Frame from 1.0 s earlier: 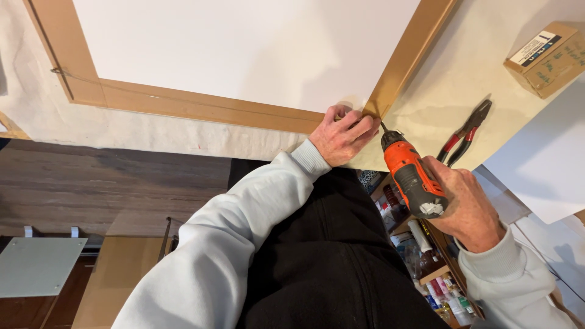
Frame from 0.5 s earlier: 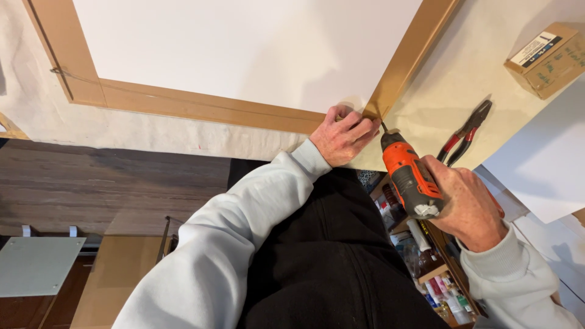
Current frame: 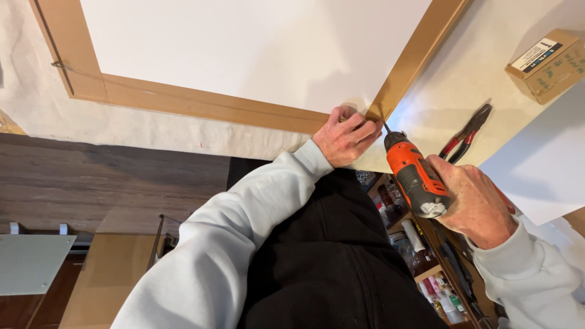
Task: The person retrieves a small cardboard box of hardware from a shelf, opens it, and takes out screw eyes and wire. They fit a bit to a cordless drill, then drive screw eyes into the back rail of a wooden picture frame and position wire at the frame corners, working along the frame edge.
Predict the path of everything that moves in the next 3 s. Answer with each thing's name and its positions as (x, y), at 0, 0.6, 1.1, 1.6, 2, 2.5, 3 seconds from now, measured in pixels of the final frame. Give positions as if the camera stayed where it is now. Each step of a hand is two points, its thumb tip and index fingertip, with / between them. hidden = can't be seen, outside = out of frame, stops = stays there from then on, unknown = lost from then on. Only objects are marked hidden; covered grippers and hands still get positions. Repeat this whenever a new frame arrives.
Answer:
orange and black cordless drill: (415, 175) (412, 186) (423, 209) (264, 202) (135, 123) (110, 124) (112, 122)
left hand: (368, 138)/(380, 126) (370, 136)/(376, 127) (362, 151)/(371, 144) (143, 119)/(117, 113) (102, 75)/(76, 54) (104, 70)/(86, 56) (100, 72)/(83, 59)
right hand: (421, 202)/(425, 170) (417, 201)/(428, 180) (424, 235)/(429, 201) (270, 221)/(260, 194) (136, 164)/(131, 135) (111, 157)/(110, 130) (117, 160)/(113, 135)

